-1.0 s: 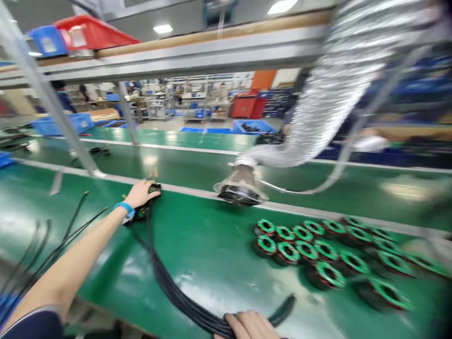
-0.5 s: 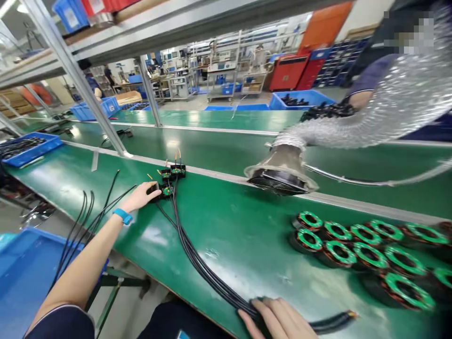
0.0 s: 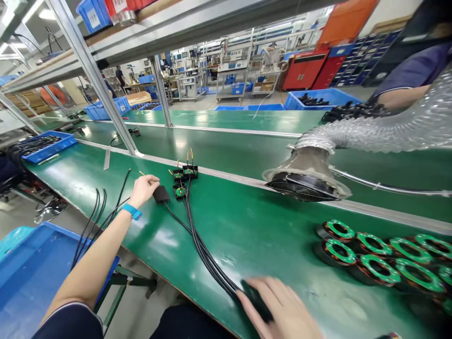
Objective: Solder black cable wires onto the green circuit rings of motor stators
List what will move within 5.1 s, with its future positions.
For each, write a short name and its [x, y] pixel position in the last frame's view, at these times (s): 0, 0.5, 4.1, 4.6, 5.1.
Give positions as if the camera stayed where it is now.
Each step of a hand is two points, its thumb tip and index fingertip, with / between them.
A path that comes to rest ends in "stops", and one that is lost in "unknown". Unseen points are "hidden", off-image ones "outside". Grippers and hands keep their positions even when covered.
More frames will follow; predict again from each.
bunch of black cables with modules: [201, 250] [198, 232] hidden [202, 212] [196, 212]
black cable with module: hidden hidden hidden [221, 200] [207, 199]
left hand: [158, 181]/[159, 180] [178, 170]/[175, 168] unknown
right hand: [237, 280]/[239, 272] [190, 212]/[190, 211] unknown

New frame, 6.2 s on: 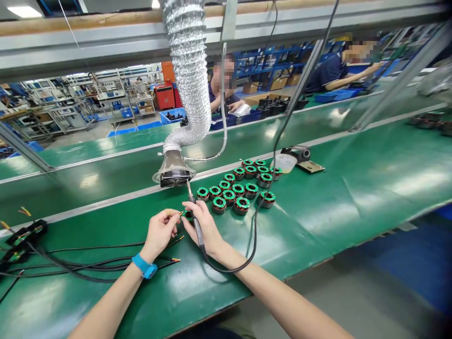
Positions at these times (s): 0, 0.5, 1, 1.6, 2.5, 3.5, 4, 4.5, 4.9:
gray soldering iron: [196, 222] [201, 226] [196, 225] [209, 227] [197, 230] [224, 230] [225, 234] [228, 232] [225, 229]
stator with green circuit ring: [187, 216] [187, 214] [187, 217] [188, 218] [184, 224] [182, 228] stops
left hand: [182, 215]/[180, 217] [184, 215]/[180, 218] [185, 219]/[182, 223] [178, 218]/[179, 223] [179, 220]/[178, 225] [181, 224]/[180, 229] [180, 224]/[180, 229] [180, 224]/[179, 229] [179, 222]/[176, 227]
right hand: [185, 218]/[181, 204] [187, 215]/[189, 207] [188, 217]/[184, 209] [193, 218]/[195, 213] [182, 229]/[186, 217] [212, 220]/[202, 223] [211, 227]/[202, 229] [215, 223]/[205, 224] [212, 222]/[201, 223]

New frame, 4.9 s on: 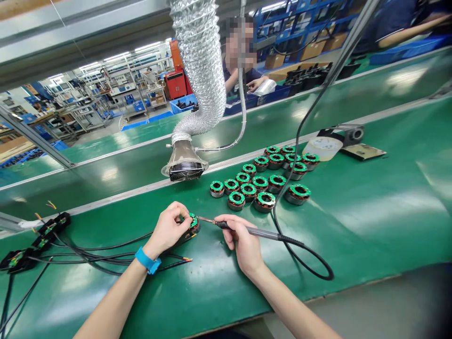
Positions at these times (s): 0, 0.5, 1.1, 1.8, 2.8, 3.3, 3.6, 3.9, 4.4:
gray soldering iron: [244, 229] [240, 233] [245, 232] [241, 242] [215, 236] [221, 236] [254, 259] [240, 257] [229, 269]
stator with green circuit ring: [191, 224] [191, 224] [192, 225] [192, 226] [195, 228] [195, 230] [195, 231] stops
left hand: [190, 219]/[187, 225] [189, 219]/[187, 223] [189, 220]/[187, 224] [191, 220]/[193, 224] [191, 224]/[194, 230] [193, 225]/[195, 229] [194, 226]/[195, 230] stops
right hand: [228, 221]/[215, 221] [220, 225]/[209, 226] [227, 222]/[213, 224] [222, 229]/[208, 230] [196, 232]/[194, 212] [202, 230]/[203, 212] [231, 234]/[218, 237] [220, 237]/[209, 240] [211, 245]/[203, 247]

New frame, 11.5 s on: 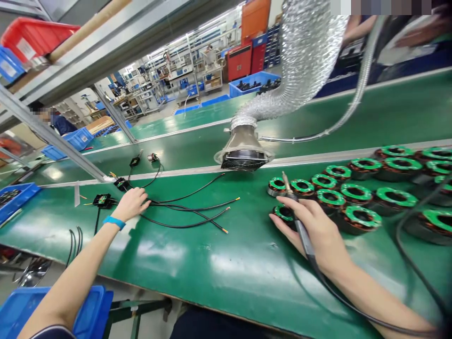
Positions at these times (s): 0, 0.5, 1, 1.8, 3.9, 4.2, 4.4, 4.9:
gray soldering iron: [300, 226] [301, 224] [300, 222] [296, 211] hidden [255, 231] [260, 240] [266, 233]
stator with green circuit ring: [286, 216] [286, 214] [287, 212] [286, 207] hidden [260, 207] [247, 212] [244, 219]
bunch of black cables with modules: [173, 212] [179, 213] [171, 218] [167, 214] hidden hidden [158, 214] [158, 214]
black cable with module: [191, 209] [196, 213] [186, 210] [167, 211] hidden hidden [161, 199] [164, 207]
left hand: [151, 200]/[147, 201] [174, 208]/[174, 210] [160, 203]/[168, 200] [206, 215]/[203, 220] unknown

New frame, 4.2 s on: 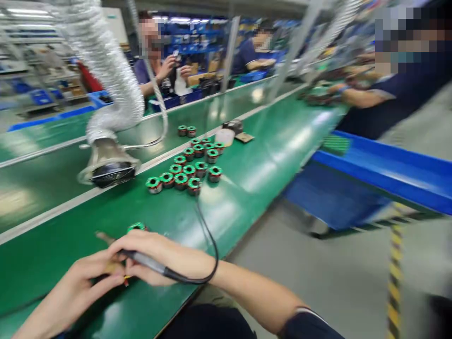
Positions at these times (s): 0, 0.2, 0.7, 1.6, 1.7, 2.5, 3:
gray soldering iron: [141, 259] [146, 266] [155, 249] [191, 265] [190, 269] [190, 275] [182, 288]
stator with green circuit ring: [138, 231] [128, 245] [134, 250] [134, 258] stops
right hand: [128, 274]/[104, 267] [126, 277]/[109, 265] [135, 255]/[130, 237] [168, 250]/[159, 263] [167, 255]/[157, 267] [170, 257]/[160, 269] [163, 268]/[150, 278]

